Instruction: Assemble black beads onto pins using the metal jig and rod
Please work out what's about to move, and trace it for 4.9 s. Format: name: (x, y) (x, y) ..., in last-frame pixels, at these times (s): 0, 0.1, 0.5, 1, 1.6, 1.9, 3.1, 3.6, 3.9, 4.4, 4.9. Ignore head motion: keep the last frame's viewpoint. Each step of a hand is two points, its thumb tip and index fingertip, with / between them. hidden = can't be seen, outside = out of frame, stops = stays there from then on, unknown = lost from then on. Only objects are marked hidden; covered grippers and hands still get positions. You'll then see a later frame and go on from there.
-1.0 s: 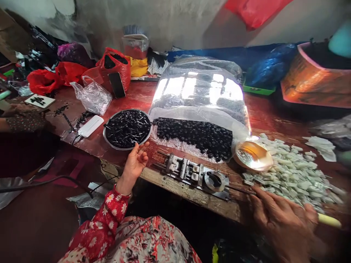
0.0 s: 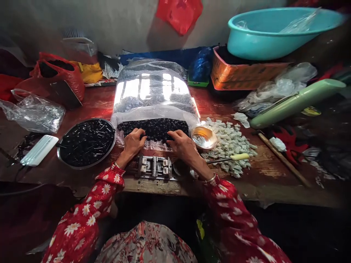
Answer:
left hand: (145, 136)/(145, 134) (145, 136)/(144, 129) (149, 139)/(152, 133) (148, 145)/(151, 139) (143, 143)/(146, 141) (144, 151)/(144, 148) (143, 168)/(146, 165) (144, 168)/(147, 165) (145, 168)/(148, 165) (144, 170)/(147, 167) (145, 169)/(148, 168)
right hand: (169, 141)/(167, 134) (163, 136)/(162, 127) (158, 138)/(156, 130) (160, 144)/(157, 136) (169, 144)/(167, 143) (170, 152)/(169, 150) (167, 171)/(165, 169) stops

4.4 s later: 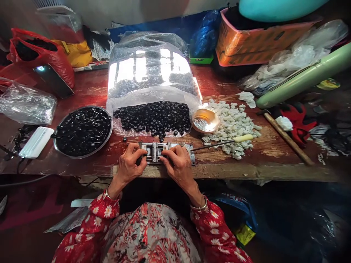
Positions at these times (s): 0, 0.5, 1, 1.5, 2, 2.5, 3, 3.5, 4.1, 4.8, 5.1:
left hand: (144, 157)/(146, 153) (144, 156)/(147, 154) (125, 142)/(128, 140) (126, 138)/(129, 138) (134, 145)/(135, 142) (146, 148)/(149, 147) (147, 147)/(149, 145) stops
right hand: (162, 156)/(162, 154) (164, 155)/(162, 155) (172, 144)/(165, 144) (164, 139)/(159, 142) (172, 139)/(167, 141) (170, 145)/(166, 144) (165, 148)/(162, 149) (163, 148)/(161, 149) (202, 123)/(199, 124) (195, 127)/(193, 130) (193, 128)/(192, 131)

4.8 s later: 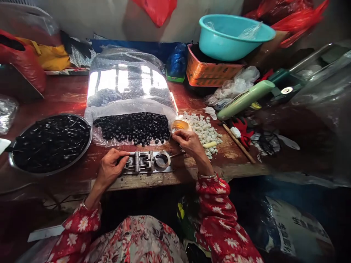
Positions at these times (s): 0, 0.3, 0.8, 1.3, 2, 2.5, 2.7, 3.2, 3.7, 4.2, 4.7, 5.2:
metal lever rod with pale yellow handle: (192, 150) (192, 150) (192, 150) (192, 150) (192, 150) (192, 150) (192, 150) (197, 157) (191, 190) (184, 201) (183, 200) (175, 205)
left hand: (127, 157)/(130, 154) (127, 157)/(130, 155) (127, 158)/(130, 154) (126, 158)/(128, 155) (126, 158)/(128, 155) (126, 158)/(128, 155) (126, 159)/(128, 155) (127, 162)/(128, 155) (136, 162)/(137, 159) (136, 162)/(136, 159) (132, 170)/(130, 153) (135, 173)/(130, 151)
right hand: (173, 137)/(172, 139) (172, 138)/(171, 141) (180, 132)/(177, 134) (150, 153)/(149, 156) (144, 158)/(143, 162) (144, 163)/(142, 167) (147, 163)/(145, 164) (194, 159)/(194, 155) (193, 192)/(187, 189) (183, 202)/(173, 199) (182, 202)/(174, 199) (173, 208)/(167, 204)

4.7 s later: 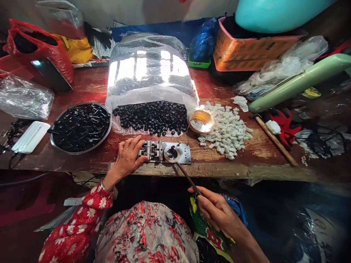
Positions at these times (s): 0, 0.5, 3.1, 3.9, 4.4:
metal lever rod with pale yellow handle: (198, 192) (189, 195) hidden (217, 143) (217, 143)
left hand: (147, 157)/(145, 141) (150, 160)/(145, 140) (101, 115)/(99, 112) (150, 133)/(150, 131) (149, 133)/(151, 131)
right hand: (197, 193)/(188, 190) (186, 197)/(180, 194) unknown

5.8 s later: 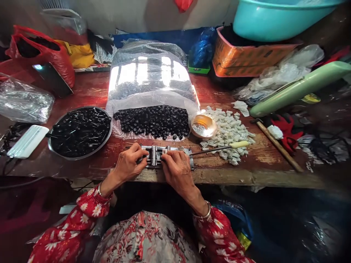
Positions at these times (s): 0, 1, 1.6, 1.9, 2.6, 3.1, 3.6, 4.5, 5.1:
left hand: (145, 157)/(148, 155) (145, 157)/(146, 157) (146, 134)/(149, 132) (143, 135)/(144, 135) (144, 152)/(148, 150) (144, 151)/(147, 151) (144, 150)/(146, 150) (146, 154)/(147, 149) (146, 153)/(147, 149)
right hand: (164, 161)/(160, 158) (164, 160)/(162, 159) (165, 138)/(165, 138) (170, 136)/(169, 135) (163, 151)/(161, 153) (162, 150)/(162, 152) (162, 149)/(163, 152) (161, 149)/(162, 152) (162, 156)/(159, 152)

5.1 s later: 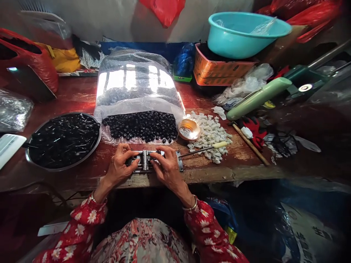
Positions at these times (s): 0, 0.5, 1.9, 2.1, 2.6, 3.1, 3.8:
right hand: (153, 161)/(150, 156) (153, 162)/(148, 162) (154, 166)/(148, 164) (154, 167)/(148, 165) (156, 169)/(151, 168) (160, 166)/(155, 163) (158, 165)/(153, 163)

